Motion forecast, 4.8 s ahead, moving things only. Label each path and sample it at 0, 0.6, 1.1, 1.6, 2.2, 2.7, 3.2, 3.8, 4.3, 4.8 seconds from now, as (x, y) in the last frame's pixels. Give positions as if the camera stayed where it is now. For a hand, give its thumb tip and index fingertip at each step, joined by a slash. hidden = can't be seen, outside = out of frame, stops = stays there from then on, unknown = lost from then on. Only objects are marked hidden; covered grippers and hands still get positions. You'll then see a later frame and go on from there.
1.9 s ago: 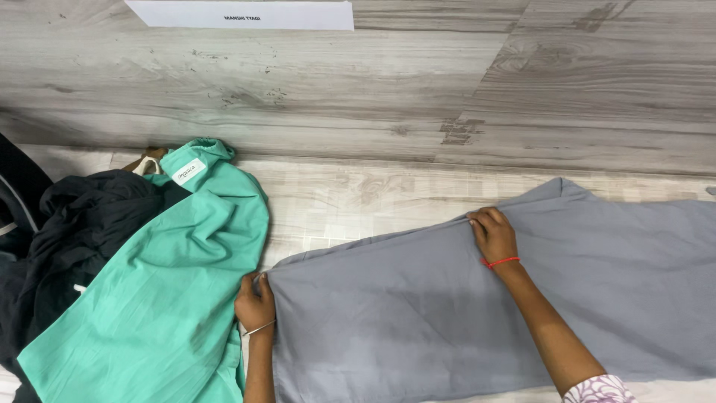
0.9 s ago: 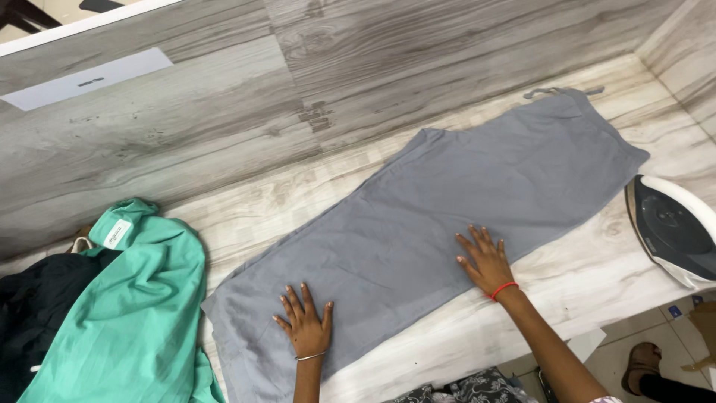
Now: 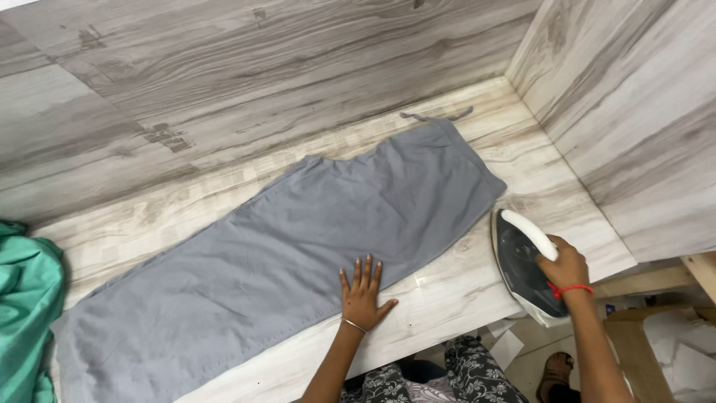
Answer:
black and white clothes iron: (529, 265) (421, 241) (456, 222) (423, 245) (429, 189) (405, 174) (477, 167) (420, 199) (395, 231) (355, 203)
left hand: (398, 300)/(378, 261) (316, 268)/(294, 246) (291, 274)/(259, 256) (344, 262)/(324, 236) (342, 259)/(319, 234) (342, 260)/(319, 235) (389, 285)/(366, 256) (345, 294)/(320, 272) (308, 299)/(279, 282) (302, 304)/(276, 288)
right hand: (538, 256)/(546, 236) (425, 232)/(432, 211) (466, 206)/(482, 196) (431, 250)/(421, 228) (431, 185)/(436, 169) (402, 167)/(410, 155) (476, 156)/(488, 141) (419, 192)/(423, 180) (392, 244)/(396, 226) (341, 189)/(362, 184)

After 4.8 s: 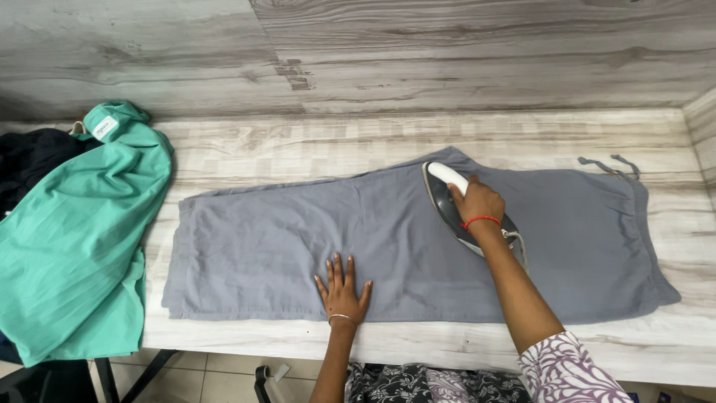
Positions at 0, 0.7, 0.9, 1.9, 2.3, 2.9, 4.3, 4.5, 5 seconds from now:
black and white clothes iron: (464, 207) (411, 208) (396, 196) (388, 245) (367, 258) (333, 251) (257, 241) (253, 255) (295, 261)
left hand: (369, 281)/(349, 256) (369, 279)/(344, 257) (368, 279)/(343, 258) (358, 277)/(344, 257) (267, 274)/(253, 250) (236, 270)/(219, 251) (218, 235)/(209, 208) (219, 236)/(209, 208) (204, 248)/(198, 223)
right hand: (448, 185)/(470, 187) (391, 204)/(407, 194) (376, 186)/(394, 180) (380, 219)/(386, 226) (352, 244)/(363, 238) (313, 247)/(324, 234) (239, 228)/(256, 201) (239, 249)/(253, 218) (288, 243)/(303, 218)

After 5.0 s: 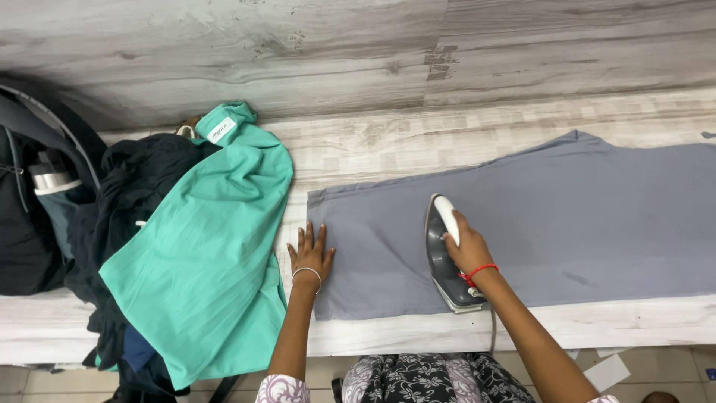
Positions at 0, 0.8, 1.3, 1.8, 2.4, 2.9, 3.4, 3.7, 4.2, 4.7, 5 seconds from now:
black and white clothes iron: (452, 253) (385, 259) (341, 256) (334, 247) (377, 278) (492, 273) (573, 257) (537, 269) (426, 248) (456, 235) (488, 230)
left hand: (333, 249)/(322, 224) (322, 288)/(310, 267) (324, 292)/(314, 270) (327, 297)/(315, 271) (327, 299)/(322, 272) (323, 298)/(315, 273) (341, 293)/(321, 272) (401, 287)/(382, 259) (398, 277)/(372, 249) (405, 269)/(372, 245) (461, 258)/(441, 231)
right hand: (444, 235)/(455, 210) (372, 245)/(377, 218) (330, 244)/(325, 217) (325, 232)/(327, 204) (371, 271)/(363, 240) (486, 261)/(483, 230) (578, 237)/(593, 214) (530, 254)/(536, 229) (415, 234)/(418, 207) (447, 219)/(448, 190) (480, 215)/(477, 186)

